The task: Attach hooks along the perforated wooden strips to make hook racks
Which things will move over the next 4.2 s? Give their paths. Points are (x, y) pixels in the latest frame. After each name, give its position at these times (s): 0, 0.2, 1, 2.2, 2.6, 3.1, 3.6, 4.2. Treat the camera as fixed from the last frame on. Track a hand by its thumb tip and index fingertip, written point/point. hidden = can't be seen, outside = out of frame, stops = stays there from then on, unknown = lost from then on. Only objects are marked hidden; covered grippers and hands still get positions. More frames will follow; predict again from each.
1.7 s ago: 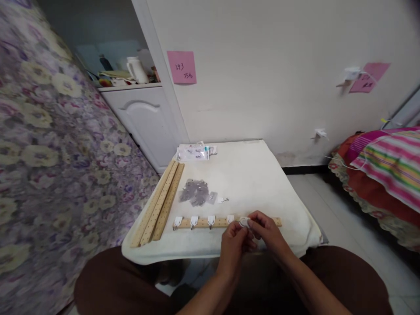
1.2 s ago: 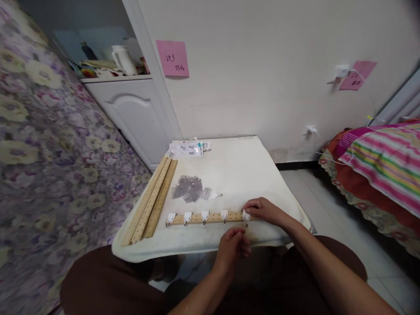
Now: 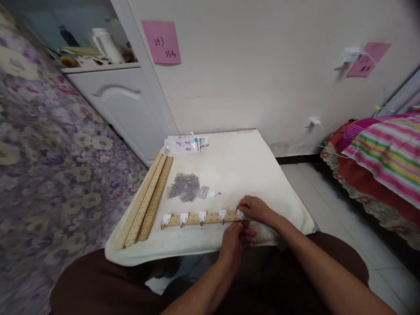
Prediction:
white hook with metal prong: (214, 193) (214, 193) (214, 193) (214, 193) (214, 193) (214, 193) (220, 190) (229, 186)
left hand: (243, 223)/(247, 225) (249, 227)/(249, 224) (247, 221)/(250, 224) (246, 222)/(249, 225) (250, 226)/(248, 228) (253, 237)/(252, 237) (215, 194)/(218, 194) (228, 188)/(230, 190)
right hand: (242, 208)/(238, 210) (242, 208)/(239, 210) (241, 210)/(240, 212) (242, 211)/(239, 211) (247, 199)/(243, 201) (259, 187)/(254, 186) (258, 189)/(253, 188) (248, 194)/(244, 191)

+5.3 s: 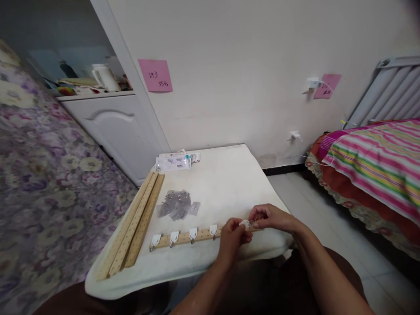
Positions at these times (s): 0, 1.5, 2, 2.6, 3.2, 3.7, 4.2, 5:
left hand: (247, 224)/(244, 225) (261, 233)/(259, 235) (260, 232)/(260, 234) (260, 229)/(261, 233) stops

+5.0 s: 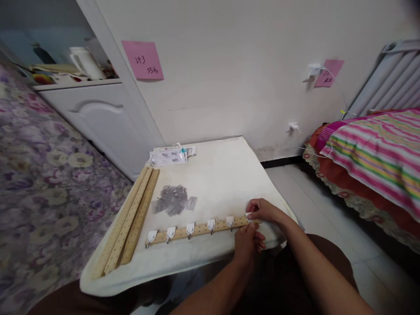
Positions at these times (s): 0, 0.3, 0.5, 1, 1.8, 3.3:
left hand: (255, 222)/(258, 228) (255, 222)/(258, 228) (254, 221)/(258, 228) (259, 226)/(258, 231) (241, 266)/(242, 263) (193, 309)/(194, 309)
right hand: (250, 219)/(249, 214) (249, 219)/(248, 214) (249, 218)/(248, 215) (254, 208)/(251, 208) (256, 228)/(254, 220) (222, 231)/(219, 225)

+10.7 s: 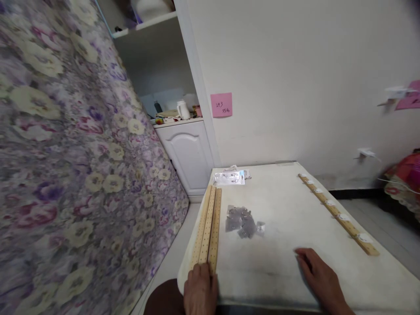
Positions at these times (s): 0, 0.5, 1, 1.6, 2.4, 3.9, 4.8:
bare perforated wooden strip: (215, 227) (216, 226) (223, 224) (267, 272) (277, 260) (273, 260) (284, 261)
clear adhesive hook: (261, 228) (261, 228) (261, 228) (261, 228) (261, 228) (262, 226) (254, 242)
left hand: (211, 275)/(211, 270) (214, 268)/(211, 268) (226, 263)/(222, 256) (215, 253)/(213, 246) (223, 258)/(223, 257) (225, 264)/(221, 255) (244, 266)/(240, 251)
right hand: (300, 259)/(297, 253) (281, 255)/(278, 253) (225, 258)/(221, 251) (338, 298)/(319, 286) (337, 270)/(327, 256) (269, 224)/(268, 221) (262, 238)/(264, 243)

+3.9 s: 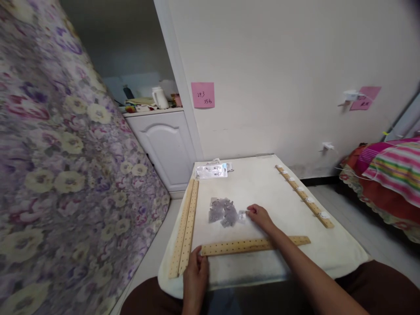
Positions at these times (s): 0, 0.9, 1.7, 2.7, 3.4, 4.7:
bare perforated wooden strip: (253, 245) (262, 244) (260, 248) stops
clear adhesive hook: (243, 215) (235, 231) (222, 247) (206, 252) stops
left hand: (207, 256)/(203, 248) (225, 254)/(222, 241) (222, 251)/(221, 252) (206, 259)/(208, 266) (204, 257)/(204, 264) (207, 255)/(208, 265)
right hand: (249, 213)/(248, 211) (242, 226)/(244, 231) (230, 241)/(229, 240) (212, 245)/(208, 243) (212, 245)/(208, 241) (211, 250)/(209, 241)

